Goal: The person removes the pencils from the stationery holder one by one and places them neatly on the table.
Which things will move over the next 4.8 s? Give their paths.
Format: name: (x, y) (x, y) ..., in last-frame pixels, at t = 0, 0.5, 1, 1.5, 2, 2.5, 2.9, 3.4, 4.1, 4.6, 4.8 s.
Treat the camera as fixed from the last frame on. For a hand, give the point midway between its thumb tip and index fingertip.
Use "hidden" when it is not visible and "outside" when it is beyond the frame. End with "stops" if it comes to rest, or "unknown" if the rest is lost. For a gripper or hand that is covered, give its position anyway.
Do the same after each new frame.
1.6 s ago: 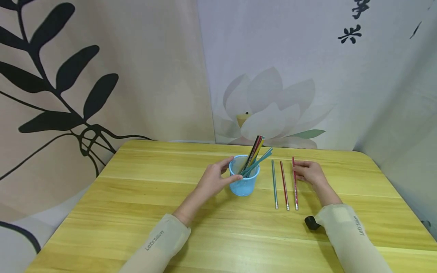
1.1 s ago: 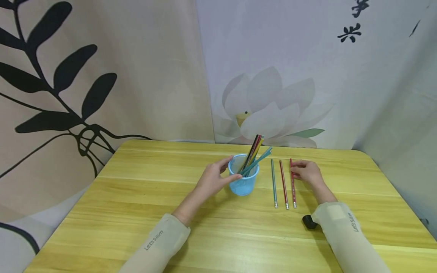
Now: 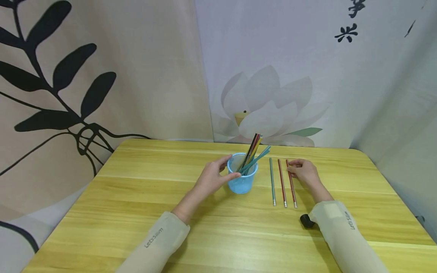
right hand: (284, 166) (285, 161) (284, 159) (279, 158) (275, 157) (270, 155) (268, 156) (262, 156) (258, 152) (261, 151) (263, 149)

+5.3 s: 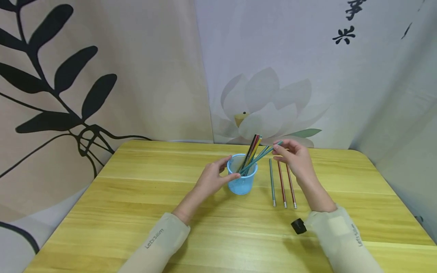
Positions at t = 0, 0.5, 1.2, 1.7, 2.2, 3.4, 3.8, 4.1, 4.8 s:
teal pencil with eraser: (261, 157) (272, 151) (291, 149) (299, 156) (304, 163) (305, 176) (304, 178) (302, 180) (300, 182)
right hand: (269, 146) (284, 138) (302, 128) (302, 131) (303, 136) (300, 149) (299, 153) (298, 156) (295, 160)

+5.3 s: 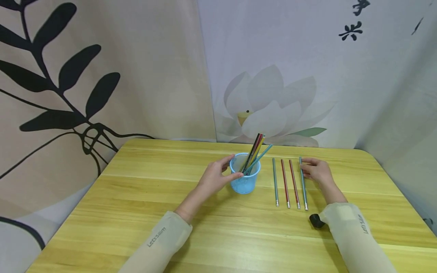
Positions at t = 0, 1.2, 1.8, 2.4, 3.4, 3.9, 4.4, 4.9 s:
right hand: (297, 163) (294, 166) (293, 163) (289, 160) (275, 153) (268, 152) (263, 153) (260, 155)

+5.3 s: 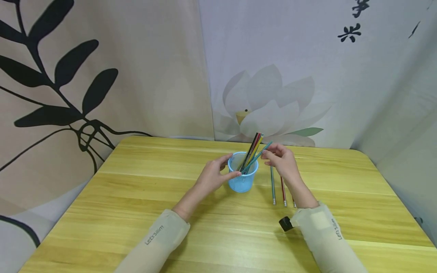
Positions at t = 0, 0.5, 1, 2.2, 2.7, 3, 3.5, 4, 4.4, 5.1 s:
teal pencil with eraser: (257, 157) (261, 154) (264, 152) (289, 143) (299, 145) (303, 148) (314, 158) (315, 164) (314, 168) (312, 173)
right hand: (260, 151) (267, 145) (272, 141) (301, 132) (309, 134) (312, 136) (317, 140) (316, 146) (312, 150) (309, 155)

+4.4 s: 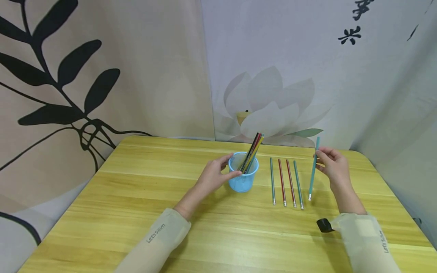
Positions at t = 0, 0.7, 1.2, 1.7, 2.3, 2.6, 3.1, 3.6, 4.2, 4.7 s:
teal pencil with eraser: (314, 168) (311, 174) (310, 176) (309, 178) (307, 179) (306, 181) (306, 182) stops
right hand: (312, 150) (308, 155) (306, 158) (303, 159) (301, 163) (300, 166) stops

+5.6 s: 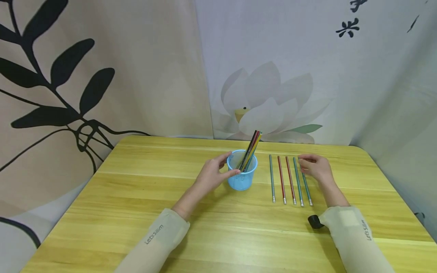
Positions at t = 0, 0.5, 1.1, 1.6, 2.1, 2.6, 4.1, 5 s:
light blue pencil with eraser: hidden hidden hidden hidden (250, 157) (262, 147) (303, 140) (315, 151)
right hand: (294, 158) (286, 153) (269, 148) (255, 148) (251, 150) (261, 143) (301, 131) (313, 140)

